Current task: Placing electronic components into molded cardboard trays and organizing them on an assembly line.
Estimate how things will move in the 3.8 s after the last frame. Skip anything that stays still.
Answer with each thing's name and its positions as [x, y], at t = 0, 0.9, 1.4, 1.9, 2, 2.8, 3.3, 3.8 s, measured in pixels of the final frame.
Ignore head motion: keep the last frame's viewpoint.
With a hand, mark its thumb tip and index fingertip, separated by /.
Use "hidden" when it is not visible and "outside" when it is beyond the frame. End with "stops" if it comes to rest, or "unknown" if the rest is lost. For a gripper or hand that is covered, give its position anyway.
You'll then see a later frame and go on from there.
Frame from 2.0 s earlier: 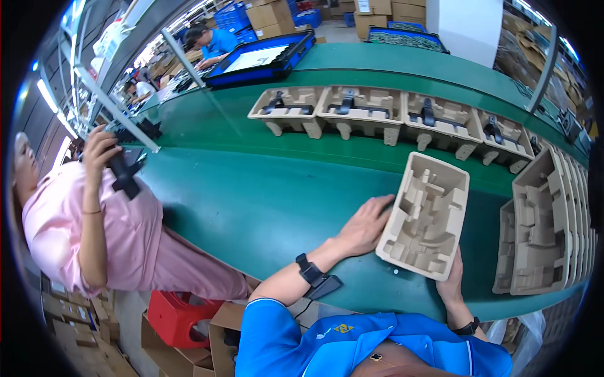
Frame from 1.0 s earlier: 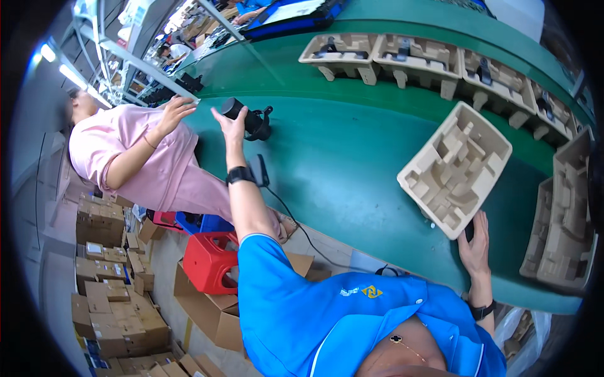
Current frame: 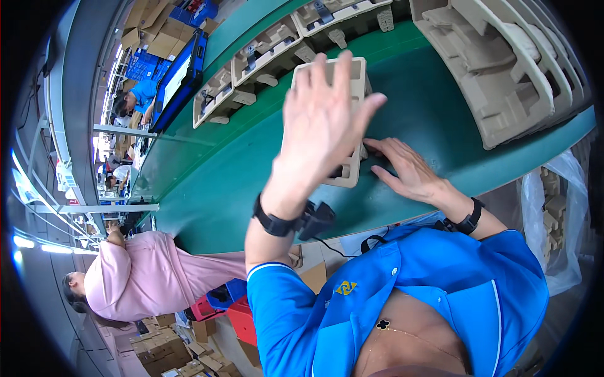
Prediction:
molded cardboard tray: [342, 123] [214, 202] [186, 171] [190, 121] [192, 116] hidden hidden hidden
black cylindrical device: [207, 183] [200, 217] [174, 177] [183, 125] hidden hidden hidden hidden
molded cardboard tray: hidden hidden hidden hidden hidden [545, 43] hidden [254, 157]
left hand: [379, 102]/[346, 55] [252, 216]/[220, 209] [199, 163]/[190, 163] [210, 122]/[201, 118] [207, 118]/[198, 113] unknown
right hand: [381, 168]/[374, 145] [381, 182]/[371, 167] [372, 177]/[362, 163] [355, 163]/[348, 155] [353, 154]/[347, 146] [505, 106]/[512, 82] [535, 71]/[533, 54] [522, 86]/[520, 74]

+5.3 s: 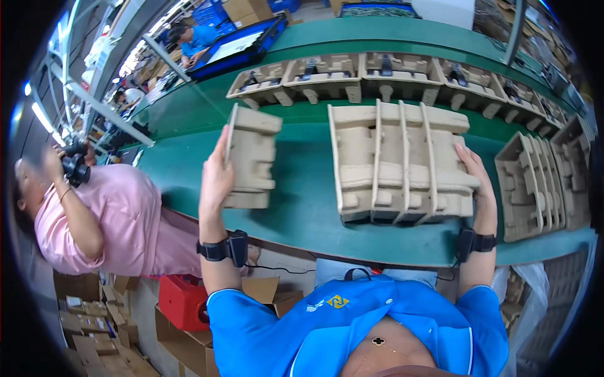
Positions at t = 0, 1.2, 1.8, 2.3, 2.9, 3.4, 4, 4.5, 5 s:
molded cardboard tray: [250, 158] [217, 173] [217, 173] [217, 173] [217, 173] [217, 173] [218, 159] [223, 169] [235, 163]
molded cardboard tray: [355, 162] [279, 143] [279, 143] [279, 143] [279, 143] [279, 143] [268, 144] [298, 148] [298, 148]
molded cardboard tray: [392, 162] [369, 144] [379, 126] [359, 122] [359, 122] [359, 122] [359, 122] [328, 134] [366, 139]
molded cardboard tray: [418, 162] [398, 151] [456, 151] [432, 143] [404, 116] [401, 153] stops
molded cardboard tray: [451, 162] [440, 158] [500, 157] [475, 156] [478, 158] [468, 151] [477, 157] [489, 159] [489, 159]
left hand: [235, 159]/[232, 130] [368, 144]/[355, 104] [348, 132]/[342, 99] [435, 160]/[415, 107] [426, 132]/[405, 89] [304, 146]/[284, 122] [232, 156]/[230, 148] [247, 167]/[243, 156] [169, 167]/[144, 174]
right hand: [457, 146]/[452, 146] [454, 144]/[450, 136] [521, 150]/[516, 143] [499, 158]/[500, 145] [486, 191]/[480, 180] [499, 153]/[496, 136] [495, 155]/[502, 133] [352, 178]/[355, 165] [327, 230]/[325, 222]

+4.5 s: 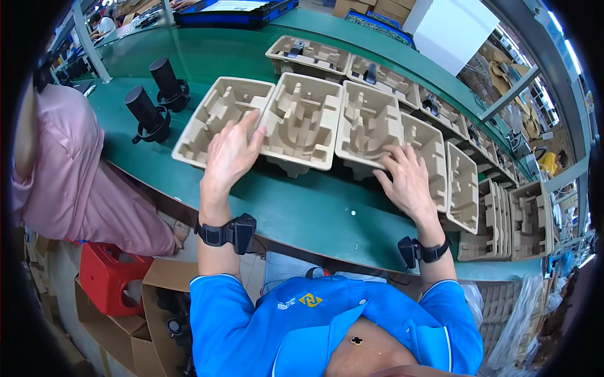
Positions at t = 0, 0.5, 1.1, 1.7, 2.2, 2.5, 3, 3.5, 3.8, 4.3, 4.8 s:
molded cardboard tray: [224, 123] [239, 120] [239, 120] [239, 120] [239, 120] [239, 120] [239, 120] [197, 91] [196, 81] [196, 81] [197, 72]
molded cardboard tray: [301, 121] [301, 121] [301, 121] [301, 121] [301, 121] [301, 121] [301, 121] [301, 121] [313, 131] [283, 90] [266, 88]
molded cardboard tray: [370, 125] [387, 141] stops
black cylindrical device: [147, 115] [147, 115] [217, 101] [253, 118] [253, 118] [253, 118] [253, 118] [198, 90] [190, 82] [190, 82] [194, 76]
black cylindrical device: [169, 85] [169, 85] [169, 85] [165, 85] [218, 29] [319, 94] [320, 139] [320, 139] [326, 133] [280, 91] [262, 88]
left hand: [261, 130]/[253, 114] [138, 98]/[98, 100] [236, 61]/[213, 44] [171, 64]/[157, 46] [210, 3]/outside [337, 42]/[344, 28] [337, 111]/[337, 80] [203, 121]/[221, 95] [335, 180]/[345, 136] [254, 111]/[264, 90] [238, 103]/[226, 85]
right hand: [380, 176]/[385, 165] [381, 228]/[382, 219] [334, 232]/[332, 227] [347, 225]/[341, 218] [347, 211]/[343, 206] [349, 210]/[343, 206] [349, 214]/[342, 209] [347, 229]/[341, 223] [347, 221]/[341, 215] stops

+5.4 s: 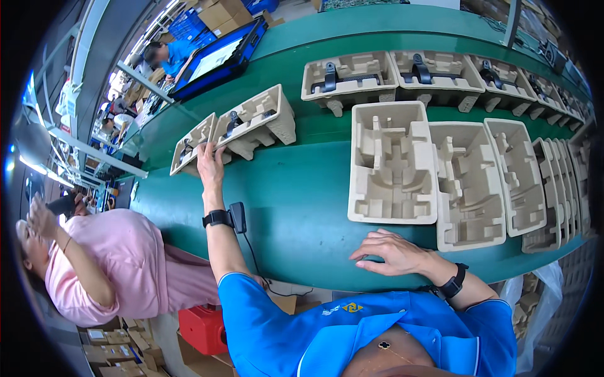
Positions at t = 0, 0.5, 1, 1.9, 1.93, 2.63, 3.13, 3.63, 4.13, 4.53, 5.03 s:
molded cardboard tray: [193, 145] [219, 105] [233, 107] stops
molded cardboard tray: [253, 119] [276, 93] [292, 91] stops
molded cardboard tray: [393, 162] [393, 162] [393, 162] [309, 171] [308, 174] [288, 204] [294, 209] stops
molded cardboard tray: [466, 186] [466, 186] [466, 186] [466, 186] [466, 186] [367, 217] [370, 224] stops
molded cardboard tray: [515, 176] [515, 176] [515, 176] [515, 176] [515, 176] [515, 176] [504, 185] [452, 202] stops
black cylindrical device: [189, 148] [214, 107] [227, 110] stops
black cylindrical device: [245, 123] [269, 95] [283, 93] stops
left hand: [223, 147]/[216, 144] [245, 116]/[240, 107] [325, 173]/[312, 138] [302, 231]/[313, 220] [304, 235]/[311, 223] [295, 263]/[285, 257] [294, 264]/[267, 255] [292, 265]/[270, 256] [292, 264]/[273, 255] stops
right hand: [362, 266]/[356, 258] [361, 265]/[356, 256] [363, 281]/[357, 272] [469, 290]/[475, 269] [477, 280]/[486, 259] [383, 294]/[385, 274] [492, 249]/[504, 237] [519, 233]/[504, 211] [516, 204]/[500, 184] [516, 207]/[501, 188] [515, 212]/[500, 193]

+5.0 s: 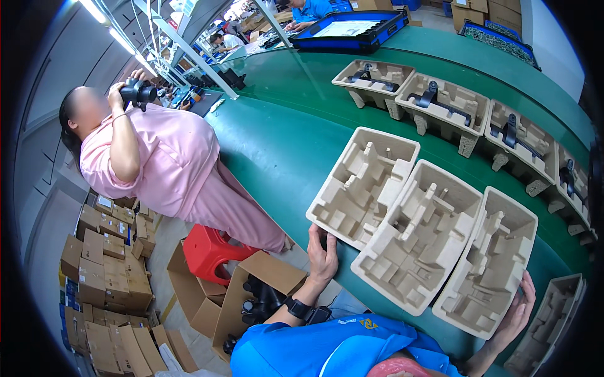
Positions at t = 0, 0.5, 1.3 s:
right hand: [525, 306]/[525, 281] [522, 303]/[523, 281] [535, 346]/[555, 322]

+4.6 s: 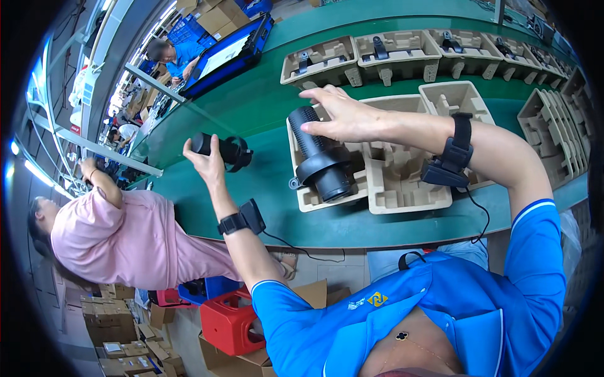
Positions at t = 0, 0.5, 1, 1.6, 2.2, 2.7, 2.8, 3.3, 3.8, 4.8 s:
molded cardboard tray: [326, 158] [326, 158] [328, 142] [262, 164] [249, 160] [247, 146] [244, 135] [211, 105] [260, 56] [500, 36]
molded cardboard tray: [406, 158] [406, 158] [397, 155] [377, 154] [334, 133] [328, 129] [321, 124] [262, 80] [298, 49] [490, 35]
molded cardboard tray: [456, 106] [456, 106] [456, 106] [456, 106] [456, 106] [456, 106] [456, 106] [456, 106] [456, 106] [507, 105]
black cylindrical device: [319, 156] [319, 156] [331, 156] [254, 179] [248, 167] [247, 155] [242, 144] [205, 112] [249, 61] hidden
black cylindrical device: [223, 150] [340, 99] [404, 156] [383, 164] [328, 142] [324, 136] [316, 130] [254, 83] [291, 53] [494, 30]
left hand: [216, 133]/[190, 135] [318, 110]/[282, 80] [323, 172]/[322, 148] [304, 147]/[286, 137] [291, 181]/[274, 170] [290, 174]/[282, 160] [280, 166]/[274, 153] [237, 108]/[231, 103] [273, 72]/[268, 65] [487, 161]/[498, 141]
right hand: [303, 127]/[308, 89] [323, 100]/[316, 27] [389, 98]/[399, 81] [392, 110]/[386, 95] [377, 116]/[375, 93] [472, 94]/[458, 67] [502, 95]/[494, 74] [505, 138]/[505, 131] [505, 121]/[505, 115] [570, 140]/[577, 132]

